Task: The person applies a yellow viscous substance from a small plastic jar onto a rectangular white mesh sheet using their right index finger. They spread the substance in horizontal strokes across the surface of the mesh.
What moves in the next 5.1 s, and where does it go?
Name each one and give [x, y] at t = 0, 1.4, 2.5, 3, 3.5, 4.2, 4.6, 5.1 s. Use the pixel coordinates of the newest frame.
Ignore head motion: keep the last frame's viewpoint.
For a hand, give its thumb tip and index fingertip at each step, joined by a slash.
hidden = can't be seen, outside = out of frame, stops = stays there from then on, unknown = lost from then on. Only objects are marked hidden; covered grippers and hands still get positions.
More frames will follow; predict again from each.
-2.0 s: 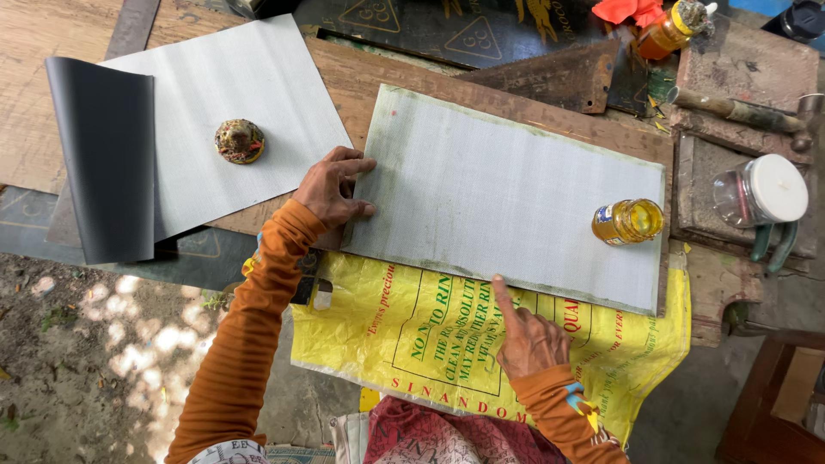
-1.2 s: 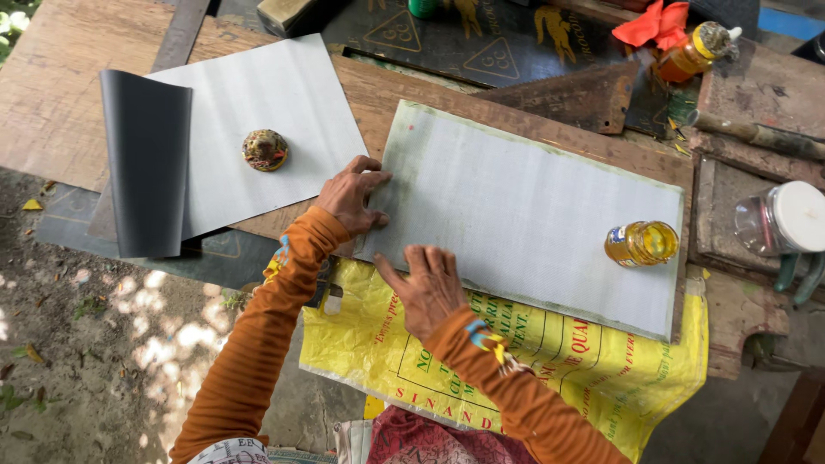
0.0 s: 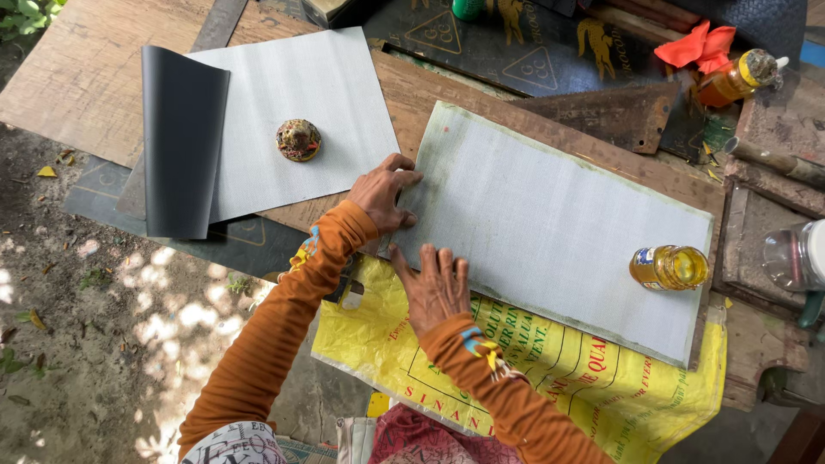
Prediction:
white rectangular mesh sheet with glued edges: [552, 229] [532, 234] [628, 232] [632, 245] [641, 225] [658, 208] stops
small open jar of yellow glue: [668, 268] [744, 302] [801, 293] stops
left hand: [413, 222]/[420, 177] [393, 163]/[441, 117] outside [534, 260]/[519, 224] [536, 212]/[519, 180] [539, 244]/[537, 184] [539, 246]/[549, 206] [536, 245]/[552, 209]
right hand: [431, 286]/[395, 244] [718, 307]/outside [630, 300]/[699, 248] [684, 361]/[767, 333] [755, 317]/outside [747, 338]/[748, 296] [797, 337]/[799, 302] [760, 394]/[769, 373]

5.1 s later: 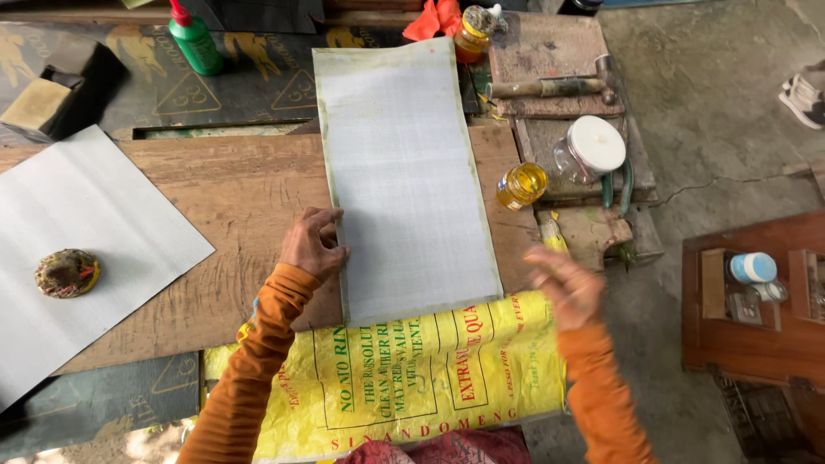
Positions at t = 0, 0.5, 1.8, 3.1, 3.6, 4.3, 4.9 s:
left hand: [344, 252]/[341, 215] [347, 251]/[340, 213] [346, 249]/[339, 211] [347, 251]/[340, 213] [346, 251]/[338, 211] [346, 256]/[339, 215] [344, 252]/[319, 197]
right hand: [543, 274]/[539, 256] [496, 345]/[499, 289] [404, 367]/[372, 320] [420, 360]/[386, 304] [396, 368]/[360, 313] [518, 313]/[530, 262] [466, 296]/[474, 238]

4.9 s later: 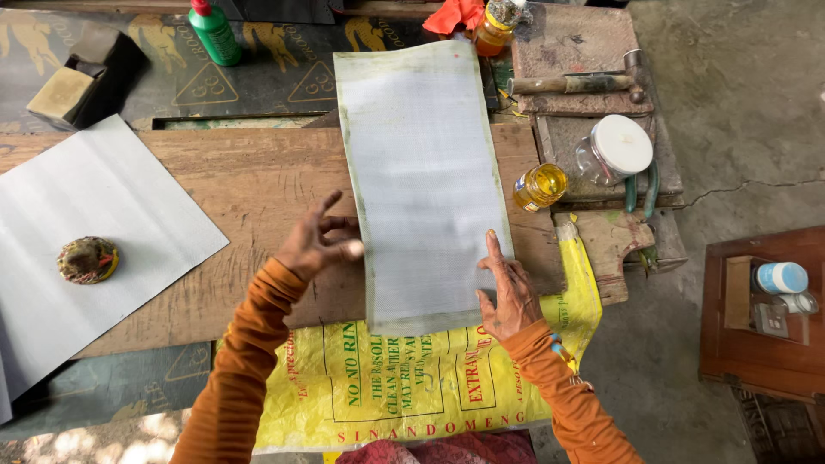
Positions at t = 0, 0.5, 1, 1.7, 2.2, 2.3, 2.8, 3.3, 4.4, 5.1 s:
left hand: [359, 248]/[336, 191] [368, 222]/[336, 172] [366, 224]/[335, 171] [356, 213]/[330, 173] [362, 215]/[338, 173] stops
right hand: [482, 296]/[492, 238] [565, 222]/[544, 190] [574, 207]/[552, 182] [521, 332]/[536, 291] [522, 348]/[524, 293] [520, 348]/[521, 292] [502, 352]/[498, 294] [407, 373]/[380, 308] [567, 211]/[542, 183] [521, 343]/[520, 289]

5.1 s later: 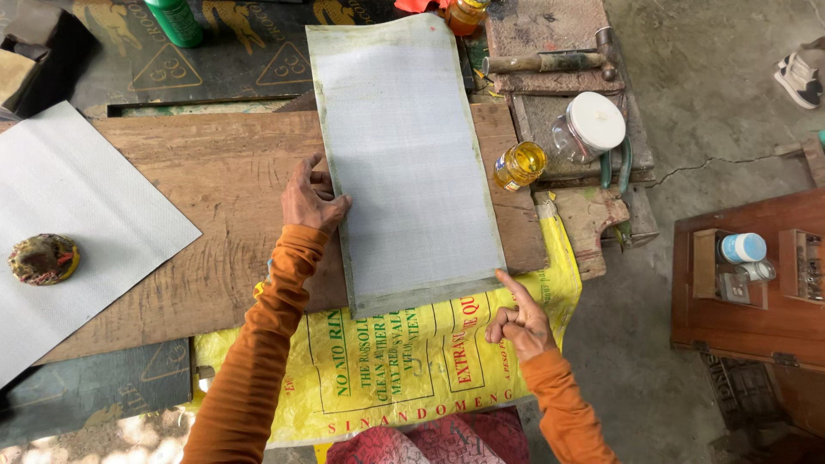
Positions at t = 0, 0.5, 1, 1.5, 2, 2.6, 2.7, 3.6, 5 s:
left hand: [347, 199]/[319, 156] [346, 201]/[318, 157] [345, 198]/[316, 156] [346, 201]/[316, 157] [345, 200]/[314, 154] [351, 198]/[311, 158] [351, 206]/[313, 160] [355, 186]/[310, 139] [354, 177]/[317, 136]
right hand: [505, 323]/[502, 271] [506, 326]/[498, 267] [415, 337]/[398, 283] [474, 307]/[454, 267] [510, 323]/[497, 263] [520, 301]/[546, 257] [513, 295]/[545, 253] [539, 203]/[522, 172] [531, 289]/[530, 254]

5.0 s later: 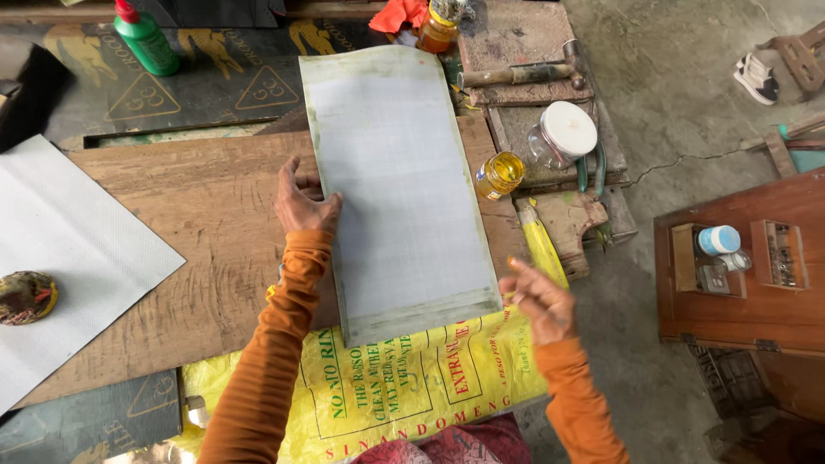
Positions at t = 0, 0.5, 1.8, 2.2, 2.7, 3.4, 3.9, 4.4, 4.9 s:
left hand: [337, 194]/[297, 157] [322, 182]/[278, 165] [312, 196]/[292, 168] [313, 196]/[291, 167] [315, 209]/[289, 165] stops
right hand: [518, 294]/[514, 261] [484, 332]/[489, 275] [408, 363]/[397, 295] [368, 372]/[333, 325] [543, 204]/[523, 173] [542, 176]/[510, 173] [483, 322]/[485, 269] [467, 339]/[472, 272] [389, 360]/[366, 291]

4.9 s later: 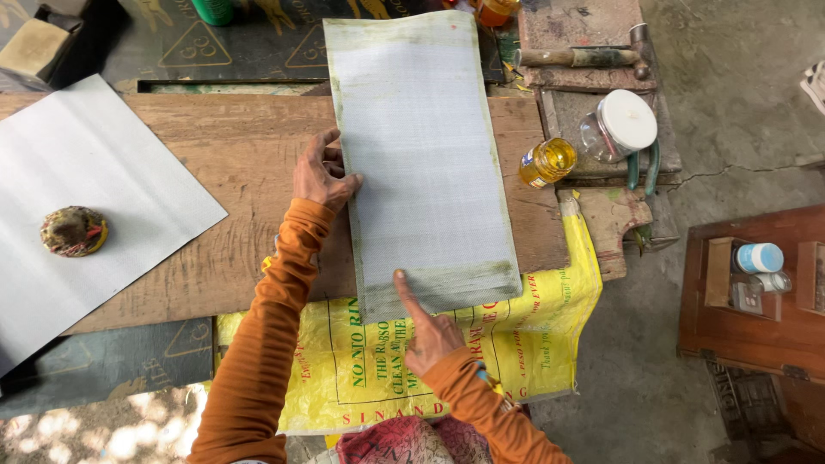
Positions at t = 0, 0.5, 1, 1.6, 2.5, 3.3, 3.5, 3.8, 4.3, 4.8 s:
left hand: [359, 178]/[334, 133] [357, 178]/[334, 133] [357, 178]/[334, 132] [355, 178]/[334, 134] [367, 195]/[344, 133] [369, 189]/[343, 139] [370, 190]/[345, 138] [367, 188]/[342, 137] [368, 196]/[354, 137] [369, 198]/[352, 138]
right hand: [419, 340]/[405, 269] [452, 311]/[449, 269] [515, 316]/[503, 258] [394, 342]/[365, 276] [594, 255]/[576, 230] [580, 191]/[557, 171] [590, 185]/[566, 169] [590, 181]/[567, 168] [583, 257]/[572, 224] [505, 332]/[522, 268]

